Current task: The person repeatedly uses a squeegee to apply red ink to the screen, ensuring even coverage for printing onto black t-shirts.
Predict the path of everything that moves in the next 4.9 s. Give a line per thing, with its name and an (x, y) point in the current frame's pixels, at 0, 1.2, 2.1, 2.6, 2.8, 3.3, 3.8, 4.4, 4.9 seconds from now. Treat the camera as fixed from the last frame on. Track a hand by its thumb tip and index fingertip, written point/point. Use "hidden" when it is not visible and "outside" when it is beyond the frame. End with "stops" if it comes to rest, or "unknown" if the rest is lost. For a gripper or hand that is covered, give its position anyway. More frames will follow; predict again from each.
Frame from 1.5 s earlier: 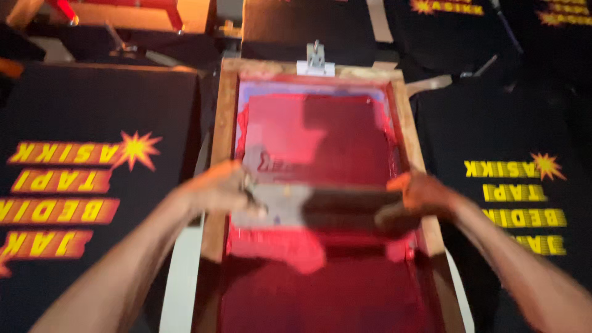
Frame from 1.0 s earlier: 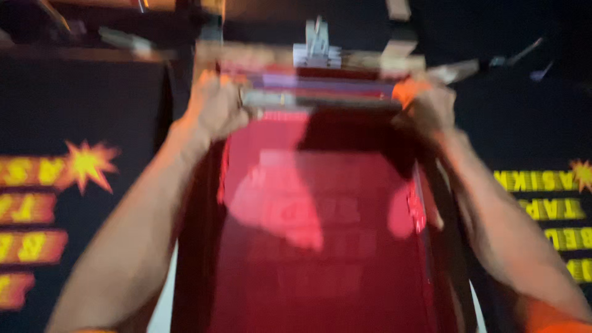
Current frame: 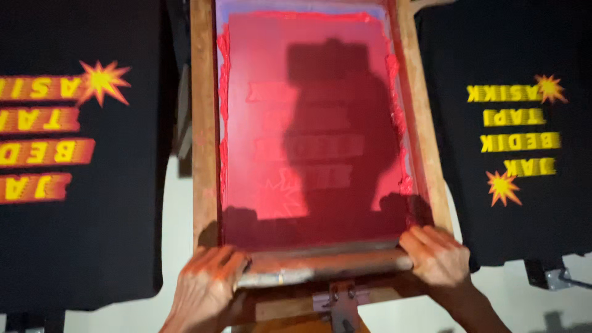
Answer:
wooden squeegee: (324, 266) (313, 64) (319, 224) (311, 36) (308, 43) (311, 107) (329, 261) (340, 260) (342, 254)
left hand: (245, 271)/(241, 273) (247, 73)/(242, 69) (251, 245)/(239, 237) (245, 48)/(242, 45) (246, 55)/(240, 48) (243, 122)/(240, 114) (246, 280)/(249, 271) (191, 290)/(191, 282) (206, 278)/(215, 282)
right hand: (397, 257)/(412, 257) (377, 81)/(390, 69) (382, 233)/(397, 216) (376, 57)/(383, 36) (366, 56)/(379, 47) (375, 119)/(390, 110) (385, 262)/(411, 248) (358, 277)/(352, 267) (363, 263)/(358, 263)

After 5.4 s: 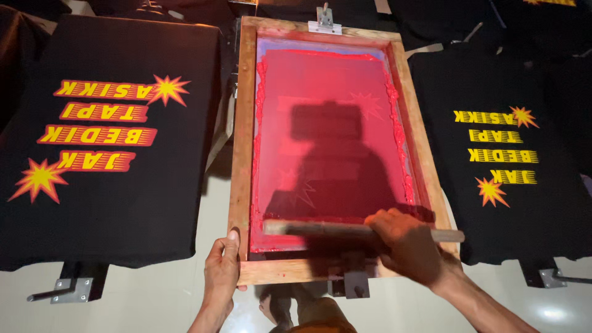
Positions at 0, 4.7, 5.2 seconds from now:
wooden squeegee: (361, 233) (323, 19) (322, 28)
right hand: (382, 249)/(369, 234) (345, 33)/(349, 24) (340, 32)/(340, 28)

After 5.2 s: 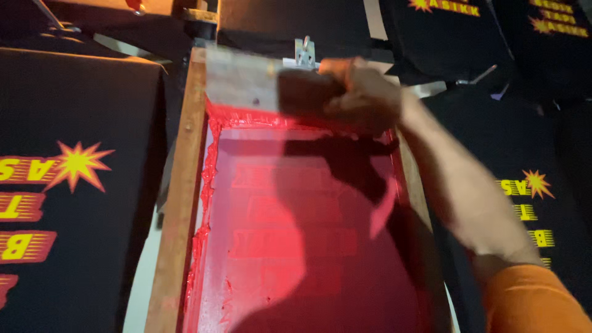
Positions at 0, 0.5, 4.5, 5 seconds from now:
wooden squeegee: (298, 91) (315, 152) outside outside
wooden screen printing frame with red ink: hidden (319, 240) (323, 254) (346, 227)
right hand: (324, 98)/(323, 93) (365, 194)/(358, 166) (478, 307)/(459, 318) outside

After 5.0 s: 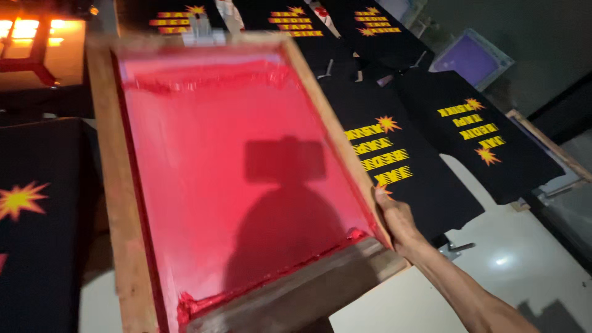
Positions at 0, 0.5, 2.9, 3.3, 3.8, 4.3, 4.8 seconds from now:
wooden squeegee: (298, 291) (241, 315) (267, 294) (267, 291) (268, 310) (268, 315) (265, 310)
wooden screen printing frame with red ink: (245, 176) (155, 143) (226, 192) (226, 197) (225, 191) (221, 197) (219, 189)
right hand: (372, 193)/(364, 215) (345, 170)/(340, 187) (357, 216)/(360, 235) (351, 210)/(341, 224) (311, 152)/(307, 166) (316, 157)/(321, 172) (317, 149)/(312, 163)

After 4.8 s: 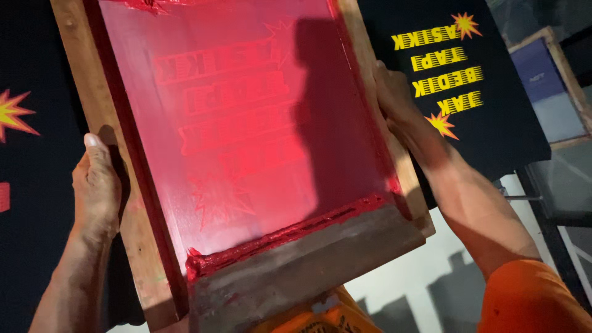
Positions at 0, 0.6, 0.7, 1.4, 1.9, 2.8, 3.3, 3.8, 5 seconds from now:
wooden squeegee: (305, 261) (306, 240) (304, 233) (342, 216) (306, 234) (293, 243) (219, 4) outside outside
wooden screen printing frame with red ink: (248, 116) (248, 97) (253, 112) (249, 120) (255, 121) (249, 118) stops
left hand: (91, 142)/(121, 141) (90, 140)/(129, 144) (103, 143)/(134, 157) (105, 146)/(137, 168) (112, 147)/(137, 177) (221, 282)/(210, 287) (119, 5)/outside outside (135, 14)/(130, 1)
right hand: (380, 69)/(367, 88) (378, 64)/(370, 91) (374, 82)/(368, 101) (370, 82)/(359, 109) (363, 97)/(364, 101) (371, 226)/(364, 212) (312, 34)/(306, 8) (305, 18)/outside (299, 14)/outside

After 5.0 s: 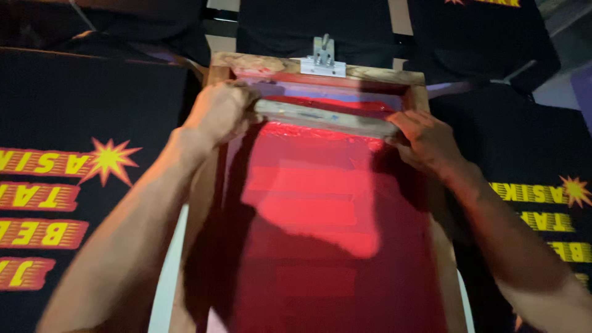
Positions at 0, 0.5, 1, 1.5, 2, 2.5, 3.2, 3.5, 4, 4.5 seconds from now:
wooden squeegee: (322, 119) (315, 121) (312, 128) (316, 184) (320, 306) outside (315, 155) (321, 138) (315, 129) (321, 217)
left hand: (251, 120)/(251, 110) (239, 127)/(241, 118) (253, 141)/(245, 130) (246, 196)/(239, 187) outside/(231, 316) outside (247, 165)/(260, 144) (243, 154)/(245, 143) (258, 137)/(245, 128) (242, 231)/(226, 222)
right hand: (394, 147)/(389, 131) (384, 141)/(387, 127) (374, 148)/(387, 137) (385, 207)/(396, 195) (400, 307)/(415, 304) outside (384, 183)/(383, 164) (394, 159)/(392, 139) (366, 144)/(391, 141) (385, 235)/(413, 230)

